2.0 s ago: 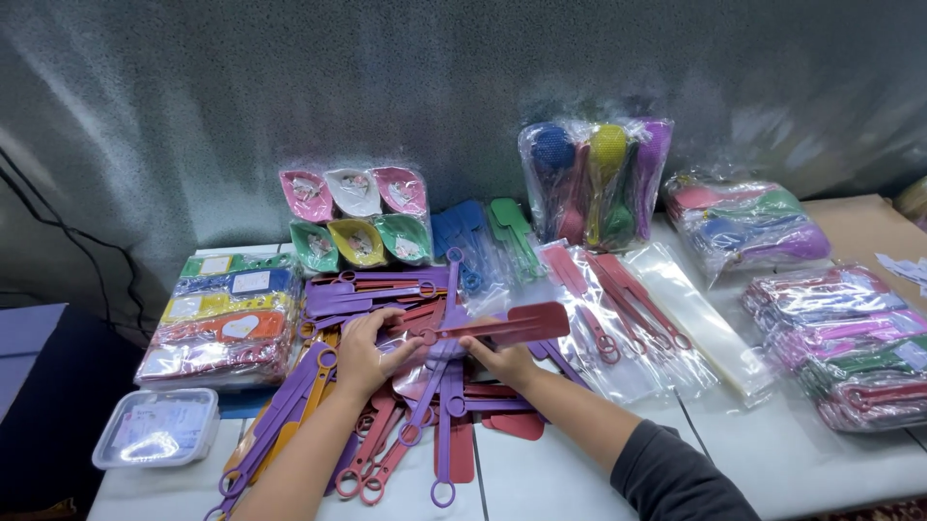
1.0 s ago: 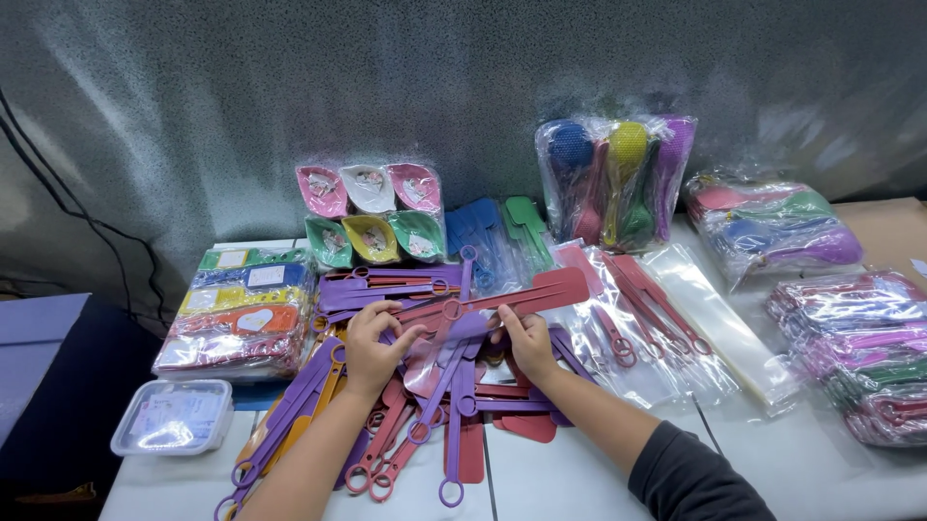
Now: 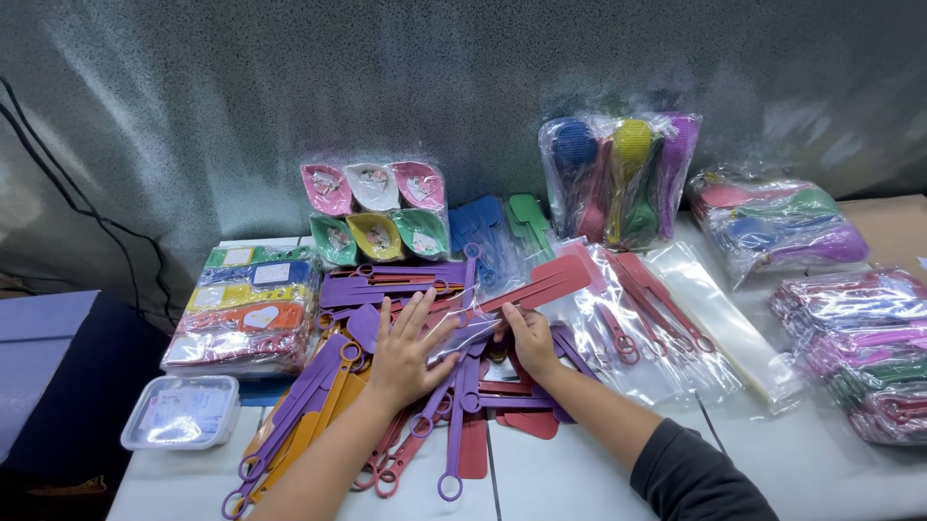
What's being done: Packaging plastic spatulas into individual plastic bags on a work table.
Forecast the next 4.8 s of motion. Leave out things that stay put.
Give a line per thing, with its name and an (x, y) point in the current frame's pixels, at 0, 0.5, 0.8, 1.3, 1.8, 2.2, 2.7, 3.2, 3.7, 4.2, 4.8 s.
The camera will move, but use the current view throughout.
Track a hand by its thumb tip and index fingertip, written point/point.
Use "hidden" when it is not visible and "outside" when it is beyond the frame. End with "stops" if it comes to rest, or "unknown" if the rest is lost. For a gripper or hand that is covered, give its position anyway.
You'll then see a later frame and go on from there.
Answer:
red plastic spatula set: (533, 288) (530, 283) (531, 288) (528, 280) (528, 281) (529, 277) (536, 274) (577, 260) (659, 211) (602, 283) (600, 286)
clear plastic bag: (510, 301) (511, 296) (512, 299) (511, 293) (512, 294) (513, 291) (519, 290) (559, 269) (653, 224) (607, 297) (608, 301)
left hand: (463, 356)/(462, 319) (456, 351)/(461, 323) (454, 350)/(460, 322) (458, 354)/(468, 329) (460, 353)/(464, 322) (463, 356)/(466, 320) (463, 355)/(462, 316) (459, 351)/(460, 316) (451, 352)/(454, 321) (448, 353)/(452, 332) (447, 340)/(440, 306)
right hand: (507, 303)/(493, 329) (508, 300)/(493, 324) (506, 305)/(496, 322) (511, 301)/(500, 308) (517, 296)/(506, 301) (519, 296)/(509, 301) (518, 299)/(507, 294) (549, 285)/(541, 266) (653, 237)/(650, 232) (618, 292)/(625, 272) (668, 281)/(672, 267)

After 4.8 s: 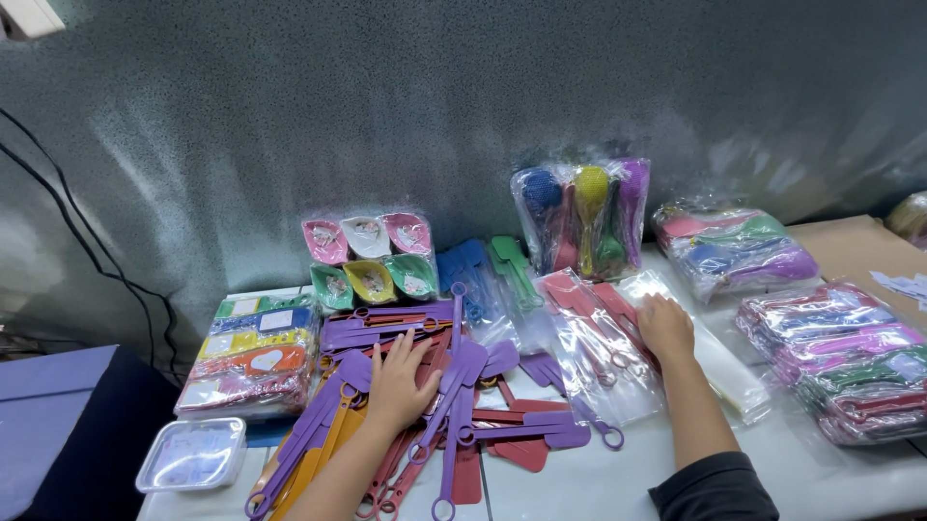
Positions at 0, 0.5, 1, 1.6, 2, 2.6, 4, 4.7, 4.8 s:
red plastic spatula set: hidden hidden hidden hidden hidden (413, 375) (408, 366) (412, 286) (420, 281)
clear plastic bag: hidden hidden hidden hidden hidden (676, 343) (690, 340) (694, 327) (674, 331)
left hand: (439, 371)/(432, 341) (439, 372)/(432, 346) (435, 374)/(430, 351) (425, 366)/(409, 341) (420, 354)/(410, 336) (397, 369)/(393, 350) (405, 372)/(404, 358) (367, 301)/(355, 280) (386, 310)/(376, 288)
right hand: (641, 306)/(645, 293) (639, 305)/(640, 297) (638, 303)/(641, 299) (634, 303)/(635, 301) (632, 304)/(634, 301) (634, 304)/(638, 302) (665, 284)/(665, 283) (673, 268)/(674, 262) (648, 270)/(654, 258)

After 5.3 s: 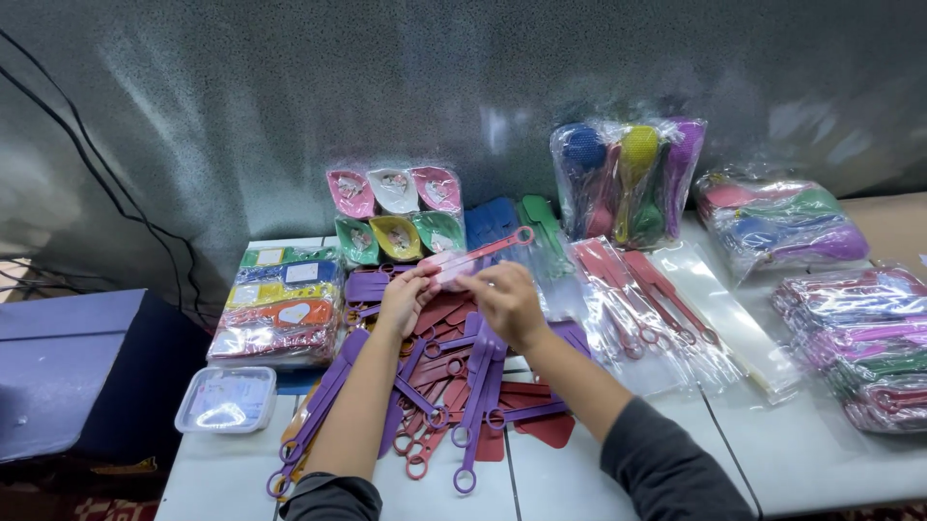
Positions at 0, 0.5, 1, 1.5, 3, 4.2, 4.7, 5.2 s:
red plastic spatula set: (471, 256) (465, 255) (465, 252) (467, 254) (467, 258) (475, 306) (467, 285) (469, 283)
clear plastic bag: (524, 275) (516, 276) (520, 281) (519, 269) (514, 265) (519, 292) (513, 263) (516, 255)
left hand: (430, 280)/(434, 266) (419, 260)/(431, 267) (433, 270)/(434, 271) (421, 264)/(436, 266) (423, 266)/(434, 269) (464, 284)/(465, 279) (439, 257)/(438, 256) (436, 263)/(441, 250)
right hand: (474, 285)/(460, 278) (466, 284)/(450, 277) (471, 286)/(451, 276) (471, 286)/(452, 277) (464, 288)/(454, 280) (490, 267)/(488, 256) (498, 271)/(507, 282) (500, 238)/(497, 234)

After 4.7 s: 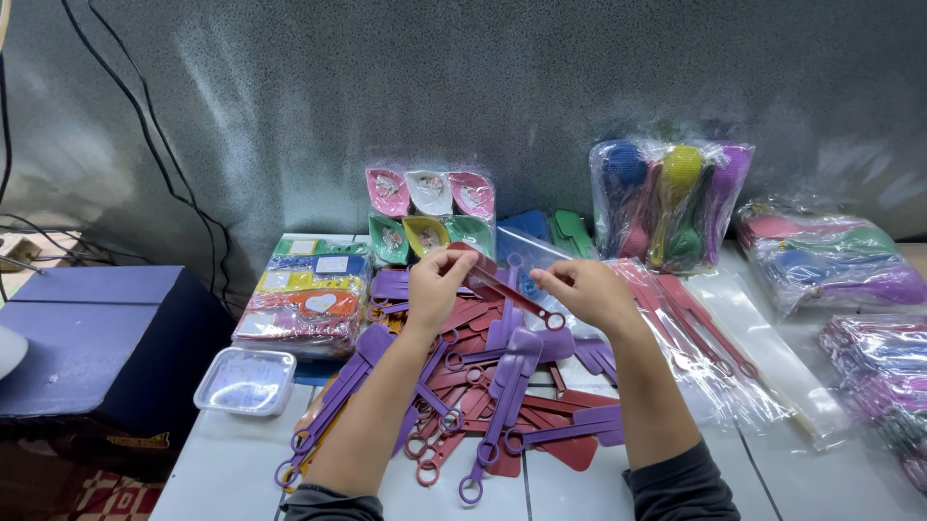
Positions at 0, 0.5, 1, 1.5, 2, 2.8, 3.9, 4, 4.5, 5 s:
red plastic spatula set: (501, 288) (502, 287) (437, 227) (426, 279) (426, 278) (430, 279) (436, 262) (436, 262) (441, 264) (454, 271)
clear plastic bag: (550, 268) (553, 263) (619, 277) (559, 288) (568, 288) (565, 291) (563, 294) (563, 293) (564, 291) (573, 298)
left hand: (476, 257)/(475, 257) (471, 264)/(478, 252) (449, 261)/(436, 252) (469, 274)/(465, 272) (471, 276)/(466, 276) (467, 286)/(442, 252) (472, 281)/(468, 279) (472, 281)/(468, 278) (473, 283)/(470, 277) (487, 290)/(484, 286)
right hand: (535, 275)/(542, 288) (537, 245)/(534, 241) (537, 256)/(546, 241) (483, 283)/(489, 274) (499, 279)/(501, 270) (504, 276)/(503, 274) (501, 278)/(499, 278) stops

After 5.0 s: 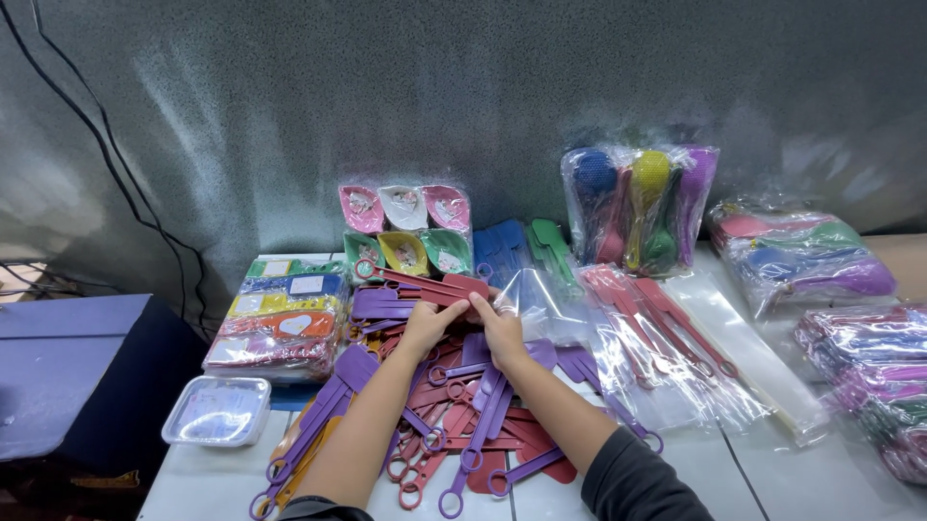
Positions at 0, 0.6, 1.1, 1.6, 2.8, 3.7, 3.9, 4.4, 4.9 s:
red plastic spatula set: (432, 287) (447, 289) (451, 293) (458, 296) (468, 297) (509, 265) (509, 265) (505, 260) (510, 251)
clear plastic bag: (550, 308) (558, 309) (559, 304) (558, 302) (560, 285) (579, 241) (599, 241) (585, 221) (578, 221)
left hand: (465, 305)/(463, 300) (445, 280)/(440, 293) (386, 272)/(442, 281) (424, 283)/(449, 285) (410, 273)/(445, 271) (458, 288)/(463, 293) (458, 291)/(464, 291) (460, 295)/(465, 290) (445, 286)/(454, 277)
right hand: (472, 295)/(475, 288) (485, 290)/(484, 286) (495, 288)/(491, 283) (487, 292)/(490, 288) (477, 295)/(475, 305) (541, 246)/(535, 251) (552, 244)/(547, 240) (516, 252)/(517, 257) (560, 243)/(560, 235)

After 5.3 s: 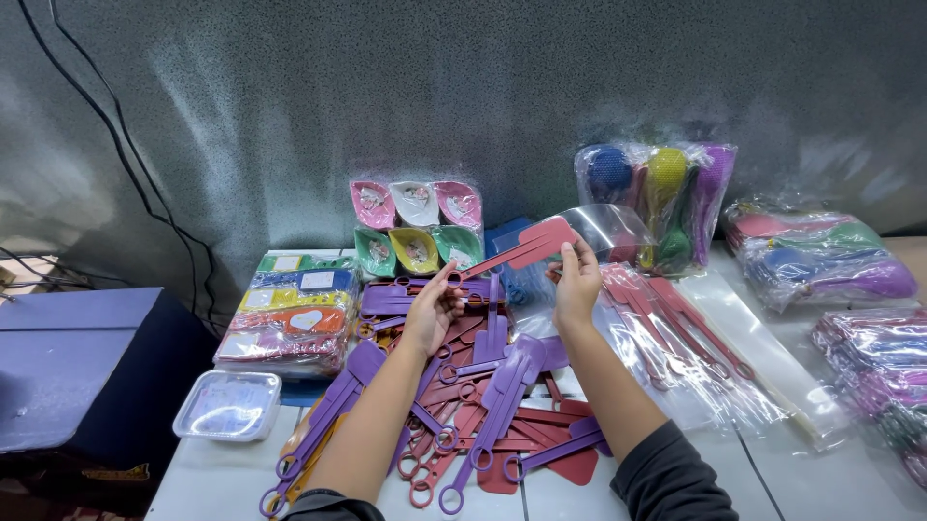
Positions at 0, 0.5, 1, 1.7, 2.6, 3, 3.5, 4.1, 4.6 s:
red plastic spatula set: (520, 250) (522, 253) (518, 250) (535, 246) (537, 237) (535, 235) (535, 223) (738, 172) (667, 282)
clear plastic bag: (579, 236) (574, 244) (568, 241) (549, 242) (531, 243) (523, 248) (520, 241) (742, 185) (674, 302)
left hand: (448, 280)/(453, 263) (450, 279)/(449, 271) (444, 276)/(453, 271) (461, 284)/(464, 276) (469, 288)/(471, 280) (473, 287)/(473, 279) (487, 300)/(482, 287) (469, 287)/(479, 285) (469, 286)/(480, 284)
right hand: (568, 245)/(571, 233) (558, 252)/(559, 250) (551, 246)/(549, 248) (540, 253)/(541, 263) (510, 267)/(511, 259) (496, 278)/(496, 271) (501, 266)/(498, 259) (716, 239)/(704, 222) (680, 292)/(683, 294)

